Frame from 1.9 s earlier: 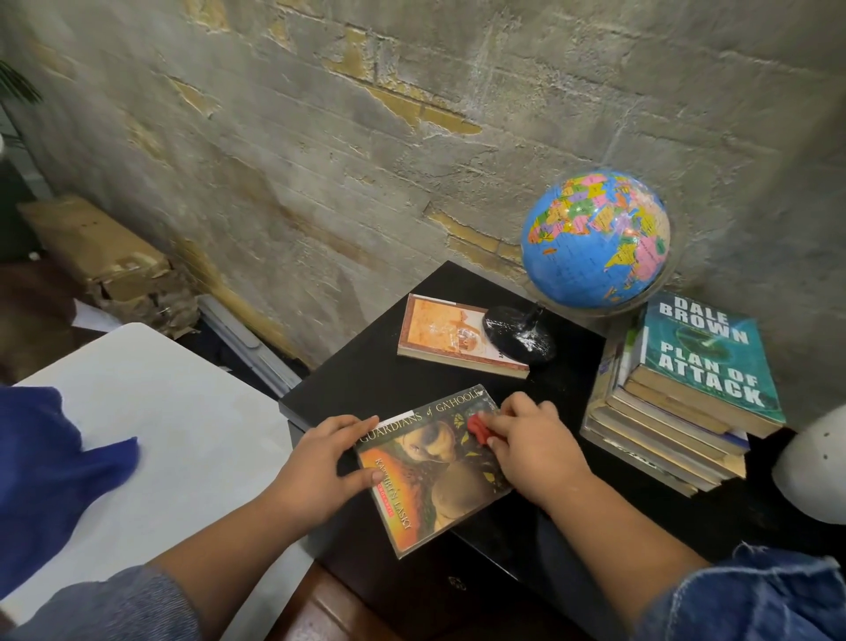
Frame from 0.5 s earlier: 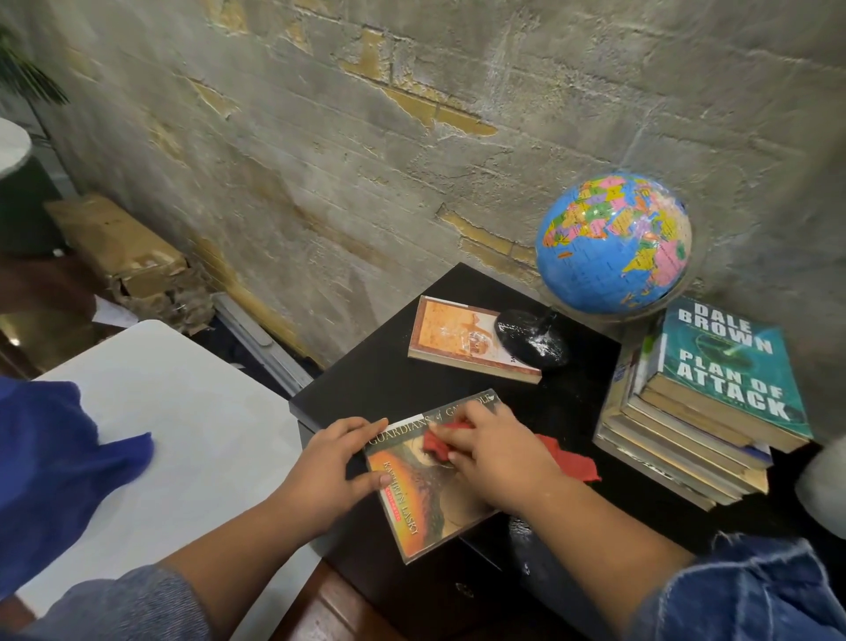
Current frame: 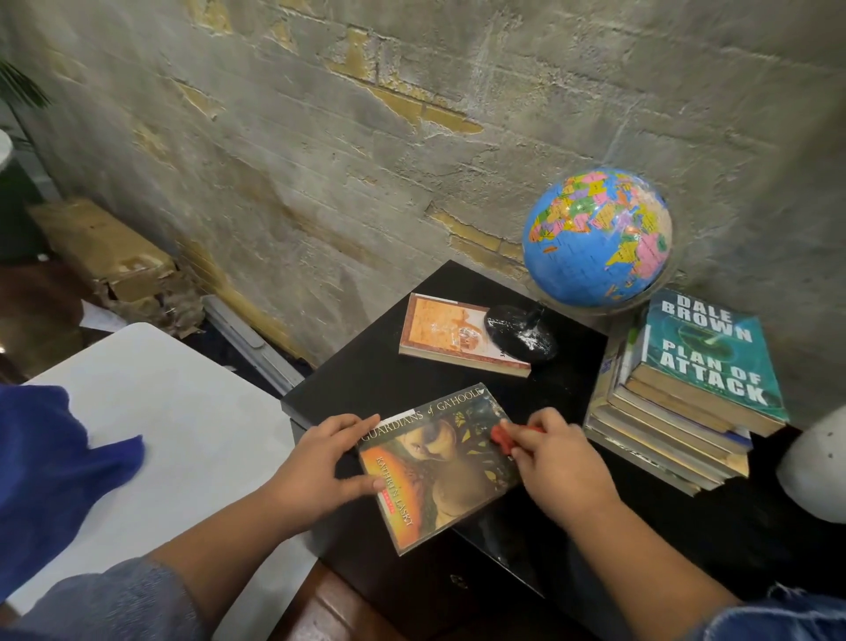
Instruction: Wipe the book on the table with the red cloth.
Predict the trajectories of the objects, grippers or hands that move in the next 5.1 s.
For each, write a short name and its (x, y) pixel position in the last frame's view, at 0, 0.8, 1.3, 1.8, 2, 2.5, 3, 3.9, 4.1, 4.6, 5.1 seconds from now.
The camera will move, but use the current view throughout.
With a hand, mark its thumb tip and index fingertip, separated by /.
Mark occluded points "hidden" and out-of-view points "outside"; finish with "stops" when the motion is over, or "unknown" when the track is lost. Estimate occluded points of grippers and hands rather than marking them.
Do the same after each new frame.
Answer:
dark Guardians of Ga'Hoole owl book: (439, 467) (478, 457) (478, 456) (473, 459) (476, 458) (474, 456) stops
red cloth: (502, 437) (503, 469) (460, 510) (484, 459) (534, 414) (468, 455) (482, 441) (450, 411) (450, 428) (511, 399) (478, 450)
left hand: (385, 480)/(379, 410) (436, 495)/(410, 406) (433, 499)/(406, 408) (433, 492)/(408, 406) (433, 493)/(407, 406) (433, 491)/(408, 406) (433, 494)/(408, 405) (427, 485)/(410, 407) (428, 483)/(410, 407) (428, 481)/(411, 406) (417, 466)/(409, 408)
right hand: (510, 441)/(496, 412) (504, 474)/(500, 435) (456, 516)/(443, 468) (486, 456)/(472, 427) (541, 353)/(530, 313) (465, 472)/(443, 425) (468, 461)/(461, 420) (453, 415)/(439, 388) (445, 435)/(434, 403) (505, 406)/(501, 383) (467, 466)/(457, 436)

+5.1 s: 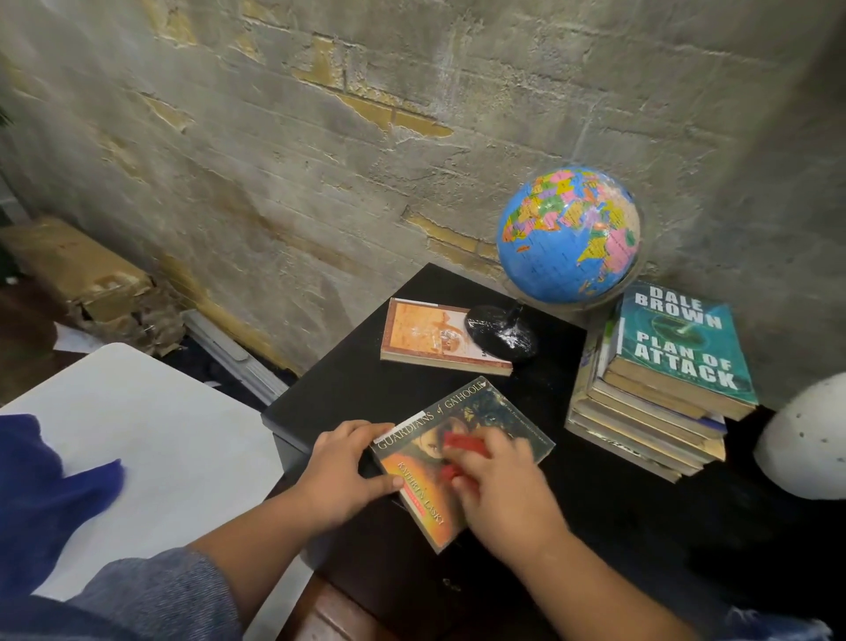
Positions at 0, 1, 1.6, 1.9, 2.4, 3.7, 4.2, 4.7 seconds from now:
dark Guardians of Ga'Hoole owl book: (453, 460) (464, 452) (679, 347) (699, 325) (688, 331) stops
red cloth: (461, 452) (575, 544) (782, 518) (807, 433) (795, 454) (502, 401) (505, 371) (508, 360)
left hand: (402, 472)/(392, 414) (409, 441)/(406, 430) (614, 358)/(629, 351) (654, 321)/(648, 331) (639, 337)/(665, 328) (381, 322)/(368, 311) (410, 332)/(384, 315) (412, 330)/(403, 302)
right hand: (451, 469)/(440, 439) (556, 486)/(549, 487) (789, 480)/(778, 371) (799, 382)/(767, 344) (774, 406)/(742, 369) (493, 362)/(495, 352) (489, 333)/(500, 312) (493, 326)/(494, 303)

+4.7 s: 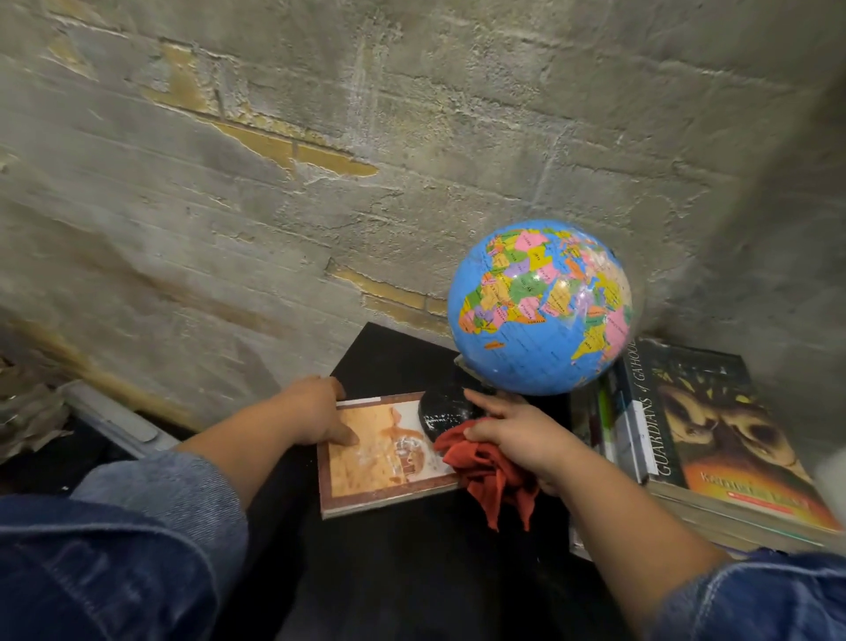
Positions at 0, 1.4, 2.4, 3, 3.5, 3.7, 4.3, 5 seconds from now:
orange Ladies' Detective Agency book: (393, 451) (333, 569) stops
red cloth: (489, 470) (440, 495) (406, 510) (398, 529) (394, 564) (389, 597) (381, 633) (357, 605)
globe on a black stand: (538, 309) (497, 324) stops
left hand: (357, 440)/(341, 393) (254, 583)/(278, 517) (252, 580)/(271, 512) stops
right hand: (463, 427)/(459, 388) (428, 485)/(423, 460) (393, 516)/(380, 485) (389, 547)/(368, 514) (381, 579)/(358, 546) (374, 614)/(346, 582) outside/(336, 626) (345, 625)/(317, 595)

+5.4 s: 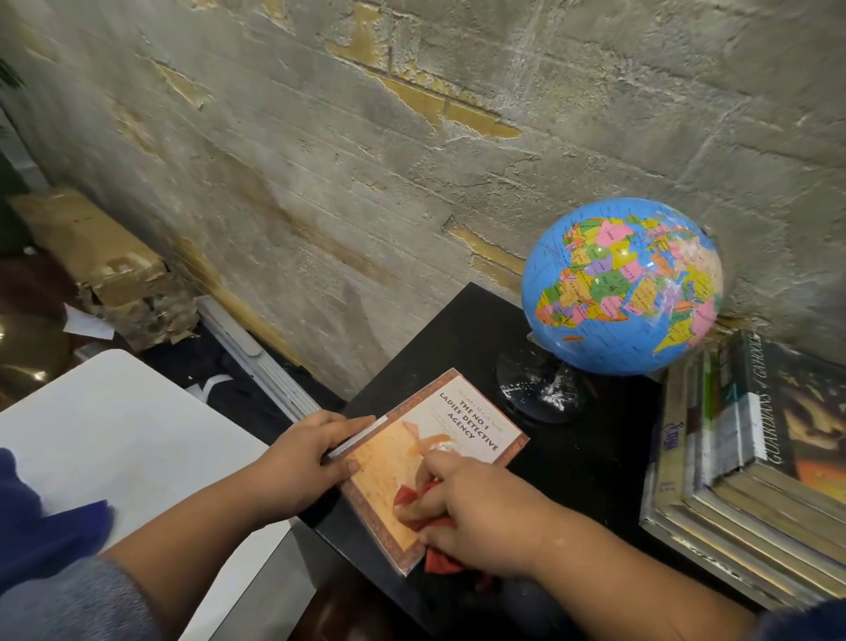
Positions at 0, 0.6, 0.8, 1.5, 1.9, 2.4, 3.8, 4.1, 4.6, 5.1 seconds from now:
red cloth: (428, 526) (423, 513) (407, 512) (503, 458) (478, 505) (469, 490) (457, 491) (432, 452) (442, 453) (392, 466)
left hand: (361, 454)/(381, 410) (361, 455)/(379, 410) (360, 453)/(381, 412) (359, 449)/(381, 411) (362, 449)/(380, 410) (360, 450)/(380, 409) (361, 452)/(379, 411) (361, 454)/(379, 413) (333, 460)/(350, 439) (328, 460)/(341, 457)
right hand: (414, 526)/(392, 506) (408, 507)/(385, 478) (401, 516)/(372, 487) (486, 449)/(469, 431) (450, 465)/(440, 433) (437, 452)/(434, 418) (456, 497)/(420, 495) (429, 481)/(411, 440) (419, 430)/(401, 405) (375, 448)/(357, 421)

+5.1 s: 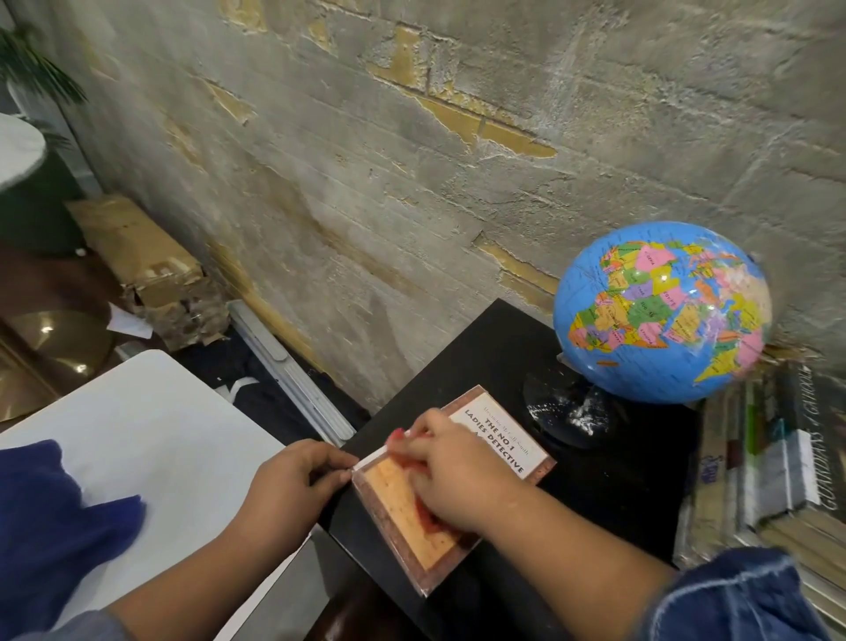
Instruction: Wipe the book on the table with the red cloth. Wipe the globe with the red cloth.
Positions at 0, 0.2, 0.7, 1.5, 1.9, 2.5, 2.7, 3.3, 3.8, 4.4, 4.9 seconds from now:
orange Ladies' Detective Agency book: (444, 484) (450, 479) (445, 484) (453, 483) (450, 483) (443, 483) (447, 482) (441, 470) outside outside outside
red cloth: (416, 482) (379, 484) (482, 470) (510, 538) (493, 473) (476, 409) (424, 466) (618, 637) outside outside outside
left hand: (353, 472)/(367, 470) (349, 472)/(369, 469) (361, 467)/(366, 470) (402, 503)/(372, 462) (400, 504)/(373, 468) (399, 504)/(370, 462) (397, 502)/(365, 459) (373, 433)/(375, 442) (719, 442)/(737, 463) outside/(841, 469) outside/(843, 477)
right hand: (400, 463)/(382, 434) (375, 507)/(351, 472) (469, 453)/(452, 433) (498, 539)/(468, 500) (489, 483)/(474, 445) (473, 418)/(466, 391) (420, 486)/(403, 446) (566, 592)/(558, 568) outside outside outside

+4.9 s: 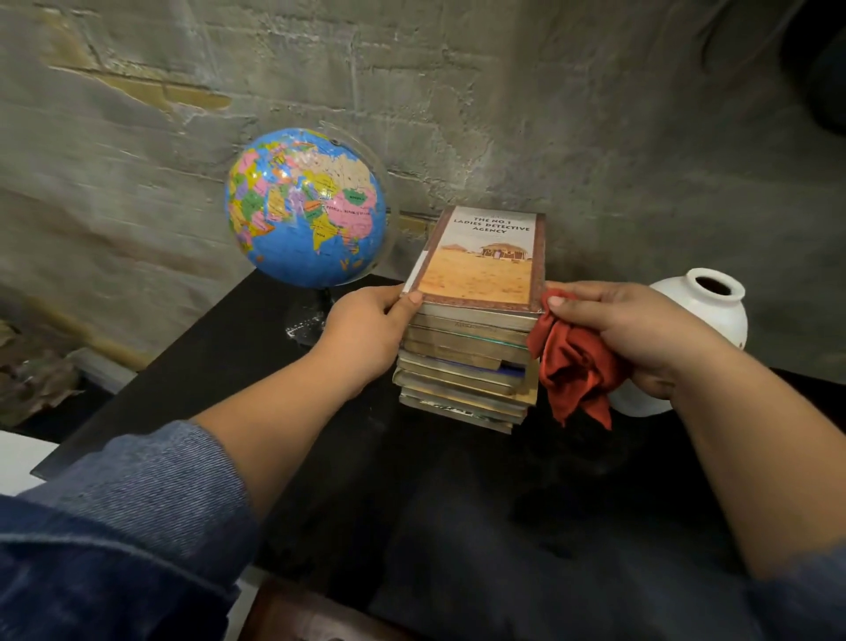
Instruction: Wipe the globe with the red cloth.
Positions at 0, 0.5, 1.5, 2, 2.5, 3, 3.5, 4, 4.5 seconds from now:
orange Ladies' Detective Agency book: (481, 260) (467, 249) stops
red cloth: (575, 361) (547, 308) (317, 276) (140, 360) (193, 187) (188, 231) (155, 241) (241, 256) (254, 264)
globe on a black stand: (307, 209) (307, 209) (265, 228) (189, 233) (163, 271) stops
left hand: (417, 287)/(425, 283) (374, 284)/(382, 266) (151, 225)/(157, 210) (132, 209)/(100, 199) (57, 198)/(43, 186) (56, 199)/(56, 185) (61, 197)/(52, 188) (56, 202)/(48, 187) (71, 200)/(55, 189)
right hand: (544, 305)/(528, 293) (529, 242)/(520, 234) (283, 230)/(295, 232) (78, 312)/(90, 290) (167, 126)/(162, 107) (149, 207)/(128, 177) (111, 207)/(66, 175) (206, 215)/(178, 187) (218, 218)/(195, 190)

